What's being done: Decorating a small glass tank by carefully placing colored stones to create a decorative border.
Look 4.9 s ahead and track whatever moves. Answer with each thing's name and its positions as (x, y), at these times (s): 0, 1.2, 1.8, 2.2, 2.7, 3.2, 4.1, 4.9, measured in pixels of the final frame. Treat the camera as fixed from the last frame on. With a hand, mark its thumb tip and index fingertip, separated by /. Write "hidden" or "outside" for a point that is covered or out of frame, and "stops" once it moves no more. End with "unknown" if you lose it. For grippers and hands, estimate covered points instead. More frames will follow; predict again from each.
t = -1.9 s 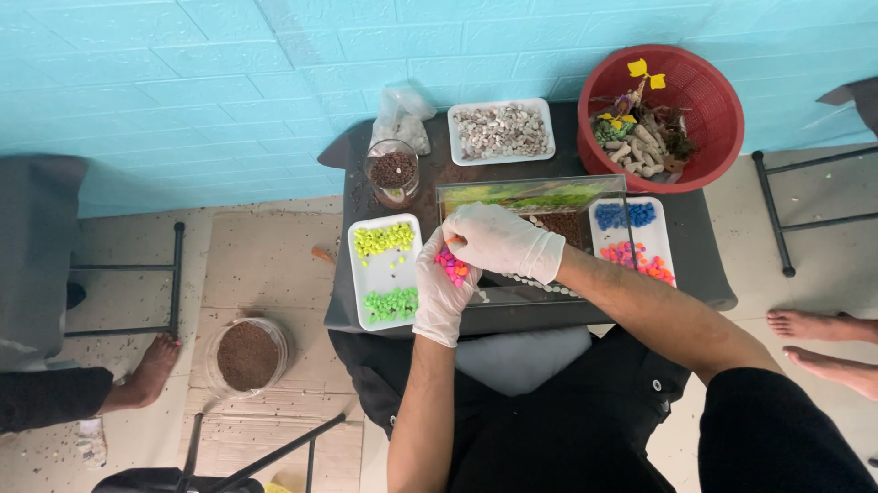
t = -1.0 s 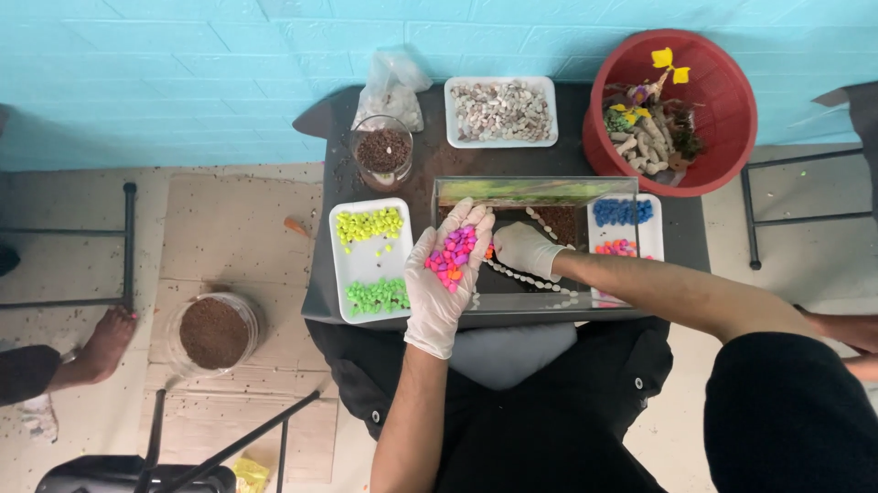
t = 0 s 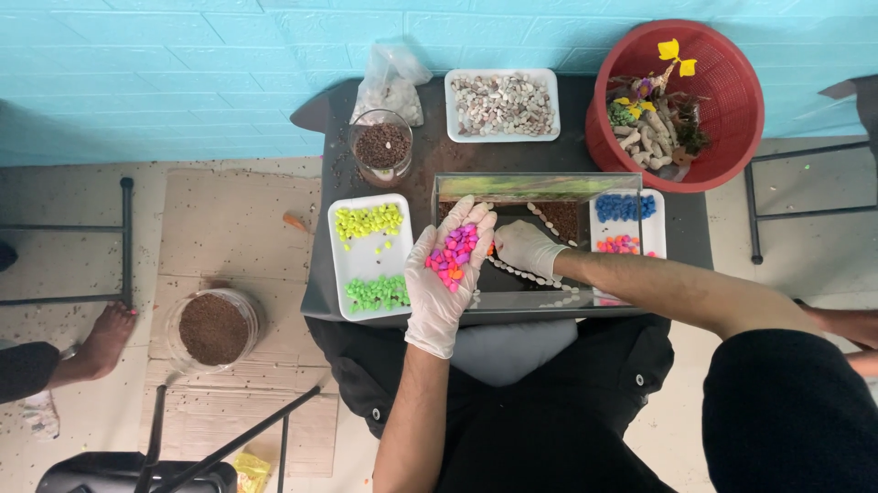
right hand: (500, 247)/(498, 252) (504, 252)/(500, 251) (506, 255)/(511, 252) (506, 246)/(510, 243) (484, 273)/(477, 266) (446, 276)/(444, 269) (451, 268)/(453, 267) (517, 239)/(516, 241)

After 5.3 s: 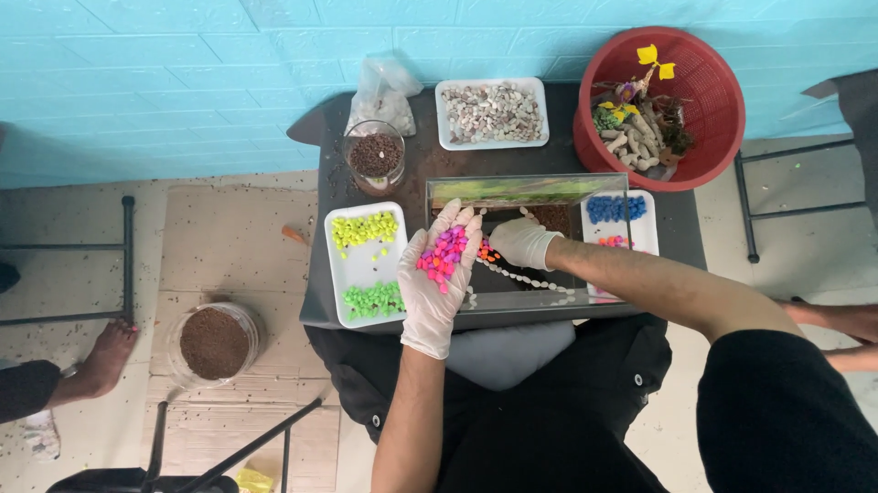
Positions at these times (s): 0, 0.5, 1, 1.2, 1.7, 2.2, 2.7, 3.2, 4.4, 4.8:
right hand: (506, 248)/(512, 253) (503, 245)/(509, 248) (516, 256)/(517, 262) (514, 255)/(516, 261) (511, 256)/(509, 263) (507, 259)/(506, 266) (511, 251)/(507, 257) (501, 240)/(503, 245) (442, 268)/(437, 256) (445, 255)/(445, 256)

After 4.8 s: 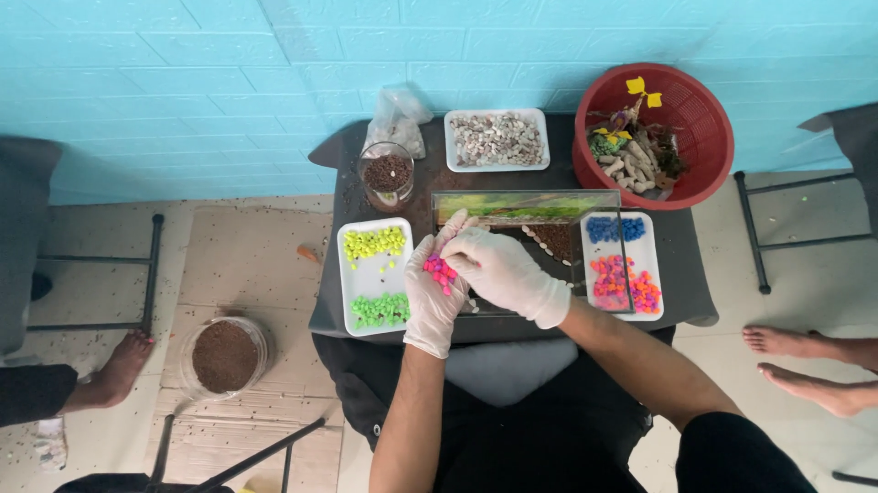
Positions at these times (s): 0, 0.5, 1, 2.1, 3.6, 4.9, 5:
right hand: (446, 256)/(446, 258) (506, 246)/(508, 250) (497, 255)/(512, 265) (496, 259)/(506, 257) (508, 250)/(515, 254) (507, 260)/(513, 255) (507, 261)/(513, 255)

